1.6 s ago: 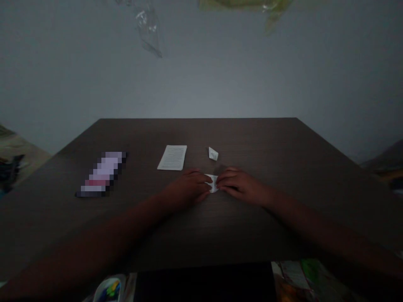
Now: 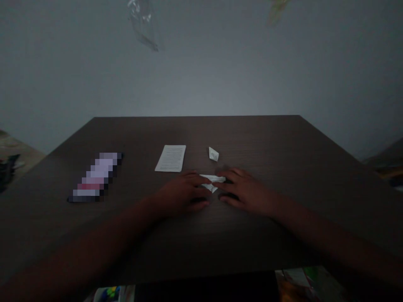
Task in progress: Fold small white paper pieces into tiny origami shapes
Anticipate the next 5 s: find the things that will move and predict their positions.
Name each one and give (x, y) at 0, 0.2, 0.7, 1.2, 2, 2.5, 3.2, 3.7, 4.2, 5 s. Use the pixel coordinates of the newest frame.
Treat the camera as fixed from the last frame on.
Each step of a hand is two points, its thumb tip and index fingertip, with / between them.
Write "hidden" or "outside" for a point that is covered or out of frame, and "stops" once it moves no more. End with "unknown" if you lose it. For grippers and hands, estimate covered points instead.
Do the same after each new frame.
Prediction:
left hand: (206, 203)/(209, 199) (205, 202)/(211, 197) (205, 203)/(213, 196) (202, 195)/(212, 193) (202, 198)/(210, 196) (203, 200)/(209, 198) (201, 201)/(208, 198) (201, 201)/(210, 198) (204, 202)/(209, 200) (204, 198)/(216, 193)
right hand: (220, 198)/(210, 187) (220, 198)/(209, 186) (220, 198)/(210, 186) (220, 199)/(209, 186) (220, 198)/(209, 186) (219, 198)/(209, 186) (219, 199)/(212, 194) (227, 185)/(224, 185) (220, 195)/(213, 196) (220, 188)/(217, 188)

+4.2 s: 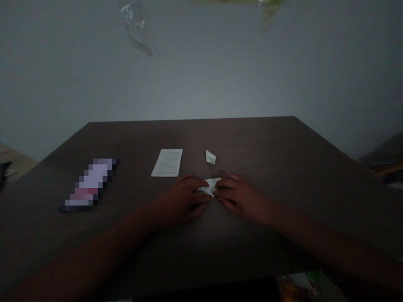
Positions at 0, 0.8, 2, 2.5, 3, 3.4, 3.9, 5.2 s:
left hand: (202, 206)/(207, 204) (202, 202)/(215, 197) stops
right hand: (218, 199)/(211, 200) (218, 191)/(215, 192) (219, 193)/(218, 184) (218, 195)/(219, 186) (223, 179)/(225, 174) (219, 193)/(217, 185) (224, 181)/(224, 176) (225, 179)/(225, 174)

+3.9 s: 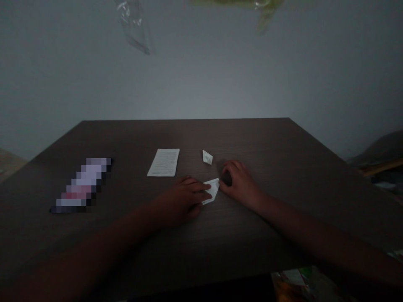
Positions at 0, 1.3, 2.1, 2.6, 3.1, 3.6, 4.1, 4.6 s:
right hand: (220, 181)/(221, 176) (222, 179)/(222, 174) (218, 202)/(210, 200) (216, 203)/(208, 195) (214, 208)/(206, 196) (214, 200)/(207, 195) (212, 199)/(206, 194) (213, 203)/(204, 193)

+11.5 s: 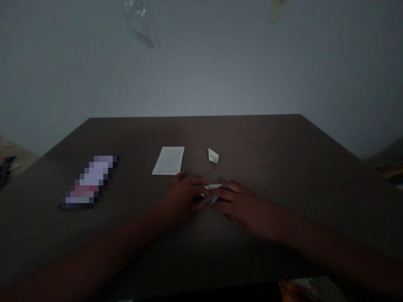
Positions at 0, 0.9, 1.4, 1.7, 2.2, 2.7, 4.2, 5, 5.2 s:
small folded white paper: (212, 193) (210, 193) (209, 192) (208, 193) (208, 189) (209, 203) (211, 196) (212, 197) (211, 194)
left hand: (205, 199)/(209, 198) (200, 195)/(206, 194) (194, 189)/(205, 192) (189, 190)/(204, 191) (200, 195)/(204, 197) (199, 197)/(206, 201) (202, 203)/(210, 199) (205, 193)/(209, 196) (204, 190)/(207, 192)
right hand: (224, 210)/(206, 208) (221, 210)/(206, 210) (222, 209)/(208, 209) (221, 209)/(209, 210) (222, 209)/(206, 207) (222, 202)/(206, 199) (216, 200)/(213, 203) (214, 190)/(214, 196) (215, 190)/(213, 192)

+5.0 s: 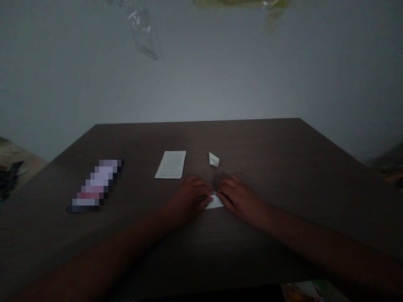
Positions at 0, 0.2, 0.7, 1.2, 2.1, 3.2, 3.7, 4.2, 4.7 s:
small folded white paper: (214, 200) (213, 197) (209, 195) (205, 195) (217, 201) (219, 199) (219, 197) (215, 199) (214, 199)
left hand: (207, 196)/(211, 199) (205, 194)/(209, 195) (204, 191)/(208, 192) (197, 191)/(209, 189) (204, 205)/(214, 206) (204, 208)/(214, 209) (202, 207)/(214, 207) (211, 202)/(209, 204) (203, 209)/(214, 200)
right hand: (215, 194)/(216, 199) (216, 193)/(214, 195) (214, 212)/(203, 200) (215, 212)/(204, 200) (217, 199)/(215, 201) (221, 192)/(218, 188) (223, 180)/(222, 180) (221, 204)/(213, 205) (223, 197)/(216, 193)

